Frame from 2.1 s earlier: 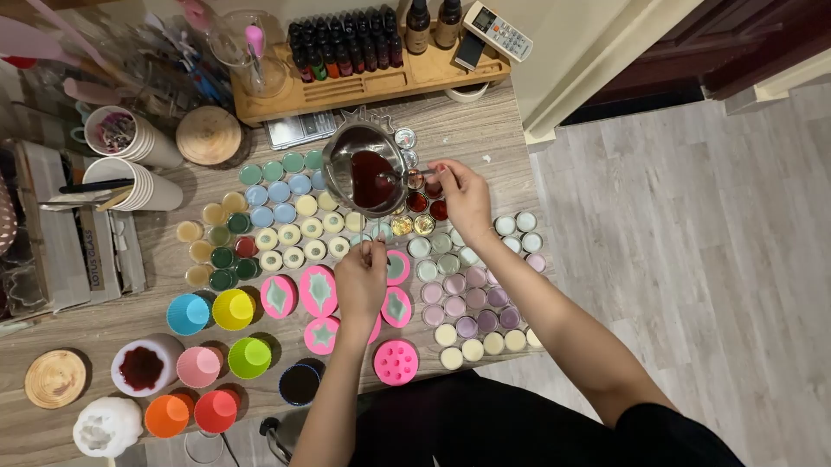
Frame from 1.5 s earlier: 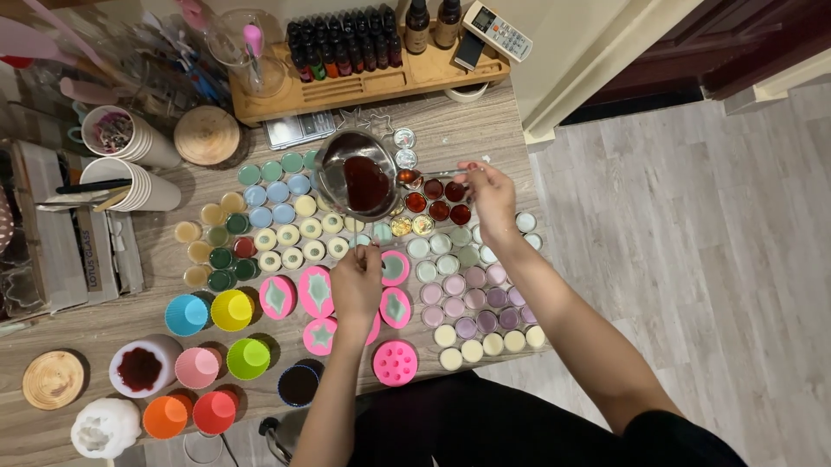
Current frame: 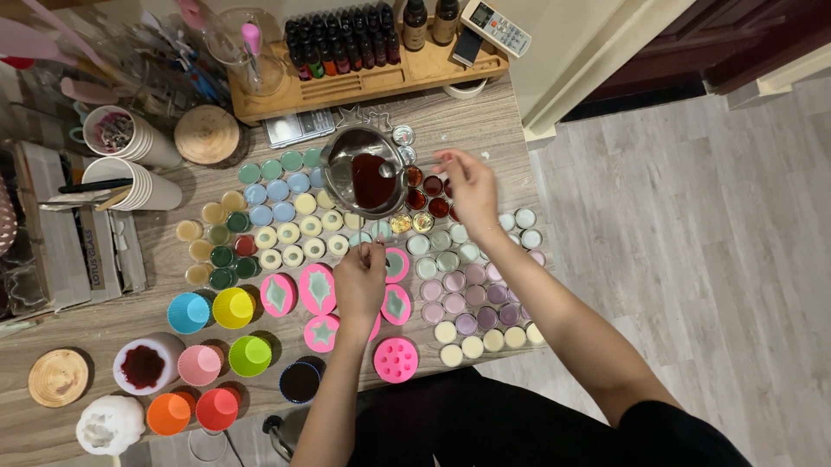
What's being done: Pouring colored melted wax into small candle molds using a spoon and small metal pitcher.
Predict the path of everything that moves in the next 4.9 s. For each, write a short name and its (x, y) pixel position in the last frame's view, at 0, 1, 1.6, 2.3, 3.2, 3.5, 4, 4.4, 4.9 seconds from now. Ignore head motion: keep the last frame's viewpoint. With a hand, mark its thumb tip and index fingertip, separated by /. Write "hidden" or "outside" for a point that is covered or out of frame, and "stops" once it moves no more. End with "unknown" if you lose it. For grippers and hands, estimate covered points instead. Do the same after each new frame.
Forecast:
small steel pitcher with wire handle: (364, 170) (352, 169) (367, 169) (355, 166) (365, 165) (359, 167) (355, 162) (363, 145) (374, 133)
metal spoon: (410, 169) (437, 169) (407, 172) (436, 167) (404, 180) (413, 178) (439, 167) (451, 170) (452, 172)
left hand: (377, 244)/(379, 269) (371, 242)/(374, 266) (380, 242)/(382, 267) (372, 242)/(373, 267) (379, 241)/(383, 264) (375, 244)/(379, 265) (373, 235)/(375, 260) (378, 219)/(379, 243) (389, 206)/(388, 228)
right hand: (449, 158)/(434, 156) (475, 163)/(462, 160) (439, 161)/(426, 161) (477, 162)/(464, 158) (432, 172)/(419, 171) (457, 173)/(444, 168) (473, 166)/(462, 160) (479, 176)/(469, 164) (481, 180)/(473, 170)

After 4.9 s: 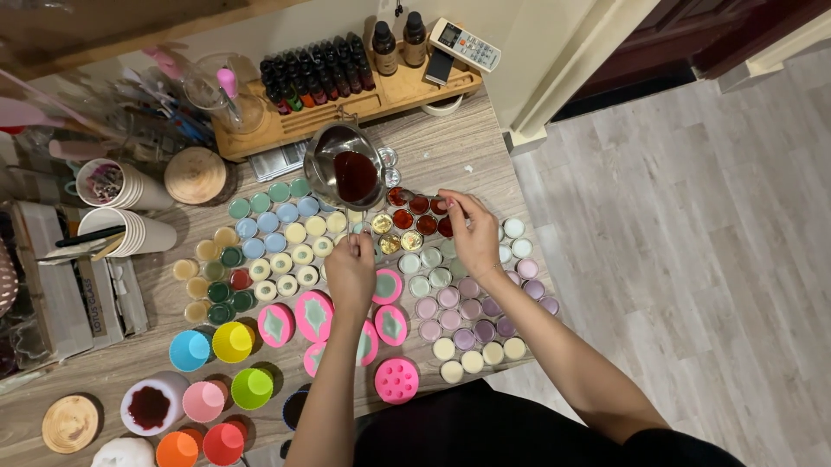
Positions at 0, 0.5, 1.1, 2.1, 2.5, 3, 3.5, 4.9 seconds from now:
small steel pitcher with wire handle: (343, 165) (346, 159) (346, 157) (345, 157) (346, 158) (342, 159) (339, 141) (343, 132)
left hand: (364, 234)/(366, 254) (367, 228)/(367, 245) (367, 227)/(366, 242) (366, 226)/(365, 242) (365, 226)/(364, 243) (362, 227)/(363, 248) (362, 210)/(360, 233) (367, 203)/(366, 226)

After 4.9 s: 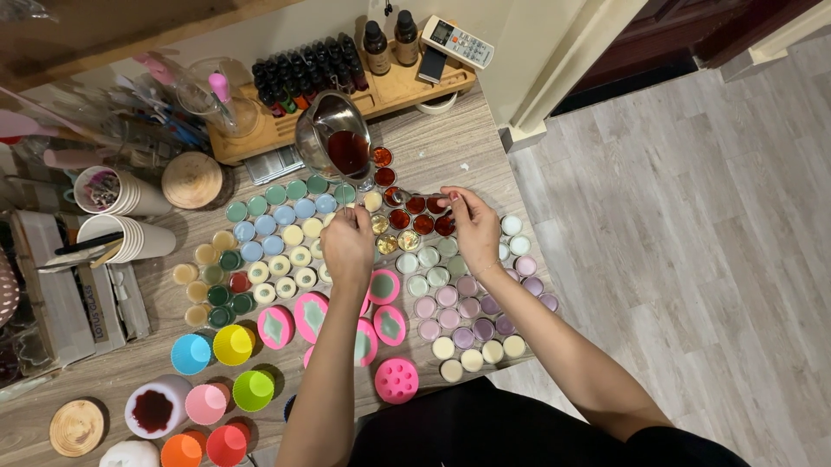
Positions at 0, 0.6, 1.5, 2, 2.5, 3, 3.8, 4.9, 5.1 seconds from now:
small steel pitcher with wire handle: (334, 135) (330, 135) (303, 155) (301, 166) (307, 167) stops
metal spoon: (423, 196) (423, 196) (422, 198) (424, 196) (426, 195) (427, 194) (430, 190) (396, 184) (393, 180)
left hand: (359, 206)/(359, 229) (358, 204)/(359, 225) (336, 222)/(344, 248) (334, 236)/(340, 262) (337, 237)/(342, 258) (343, 234)/(346, 253) stops
right hand: (453, 194)/(444, 189) (456, 194)/(445, 189) (455, 195)/(443, 190) (457, 195)/(445, 189) (458, 194)/(447, 187) (459, 194)/(448, 188) (461, 192)/(450, 185) (432, 182)/(421, 175) (428, 178)/(415, 173)

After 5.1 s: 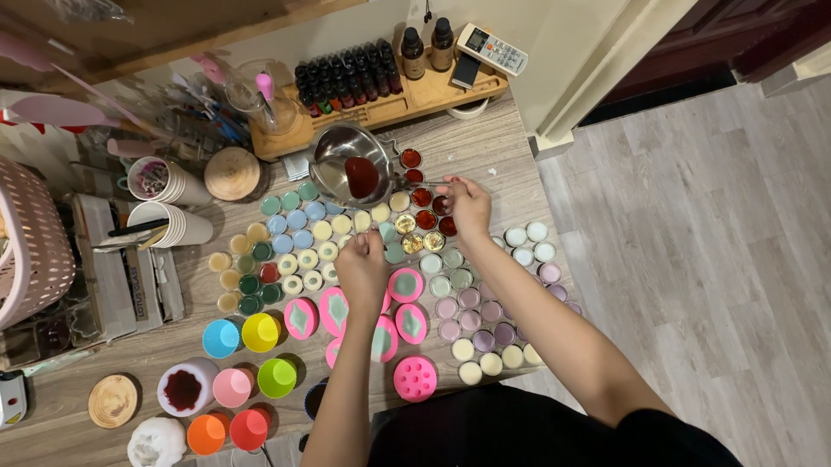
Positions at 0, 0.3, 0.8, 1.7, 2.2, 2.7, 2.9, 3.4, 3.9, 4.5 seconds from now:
small steel pitcher with wire handle: (348, 165) (336, 174) (287, 241) (53, 435) outside outside outside outside outside outside
metal spoon: (422, 183) (418, 175) (373, 228) (47, 466) outside outside outside outside outside outside
left hand: (373, 231)/(376, 250) (361, 236)/(365, 263) (311, 312)/(318, 342) outside outside outside outside outside outside outside
right hand: (456, 183)/(444, 178) (457, 176)/(446, 172) (421, 228)/(408, 218) (74, 465)/(86, 445) outside outside (28, 297)/(28, 292) (27, 286)/(33, 281) (26, 283)/(37, 275) outside

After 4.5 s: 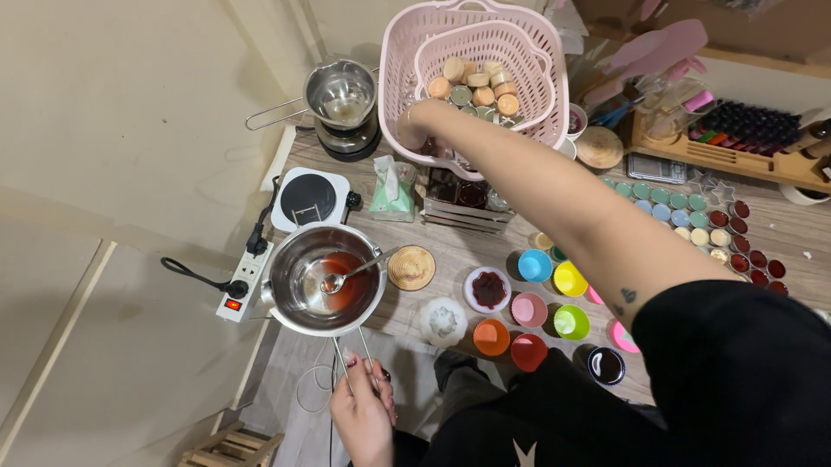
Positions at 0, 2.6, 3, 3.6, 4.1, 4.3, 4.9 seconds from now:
small steel pitcher with wire handle: (325, 279) (525, 265) (517, 267) (504, 268) (495, 270) (712, 297) (826, 284)
metal spoon: (356, 271) (553, 270) (545, 272) (534, 274) (526, 276) (725, 303) outside
aluminium tealight cup: hidden (774, 270) (779, 270) (779, 270) (779, 270) (751, 264) (722, 262)
aluminium tealight cup: hidden hidden (783, 260) (764, 256) (743, 252) (732, 246) (731, 249)
aluminium tealight cup: hidden hidden hidden (760, 276) (742, 272) (738, 266) (749, 270)
left hand: (347, 356)/(382, 376) (558, 411)/(545, 418) (547, 419)/(540, 420) unknown
right hand: (419, 152)/(421, 156) (773, 270)/(764, 262) (792, 261)/(785, 251) (781, 278)/(782, 268) (775, 267)/(770, 258) (777, 267)/(763, 257) outside

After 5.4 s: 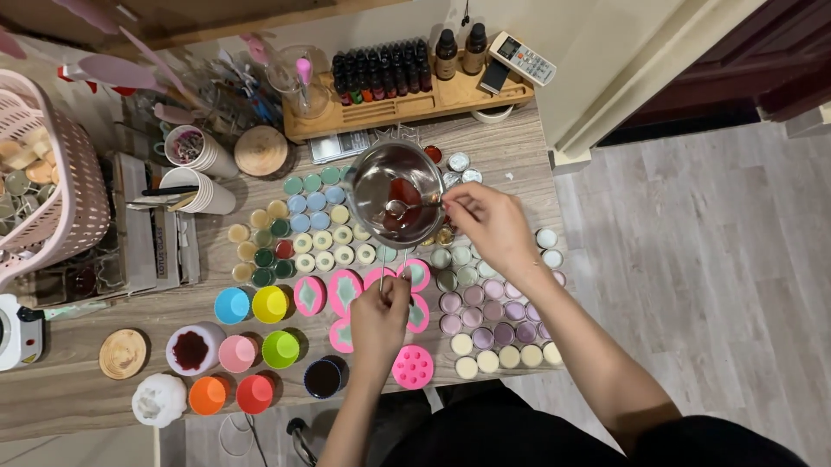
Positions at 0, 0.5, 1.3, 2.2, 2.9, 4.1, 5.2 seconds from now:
small steel pitcher with wire handle: (395, 193) (413, 160) (432, 134) (440, 133) (442, 136) (431, 136) (439, 151)
metal spoon: (418, 205) (462, 166) (518, 185) stops
left hand: (405, 279)/(400, 308) (421, 235)/(417, 259) (437, 206)/(431, 226) (441, 205)/(433, 220) (441, 206)/(433, 217) (439, 207)/(435, 229) (435, 222)/(425, 235)
right hand: (449, 207)/(445, 201) (499, 177)/(489, 167) (550, 199)/(541, 190) stops

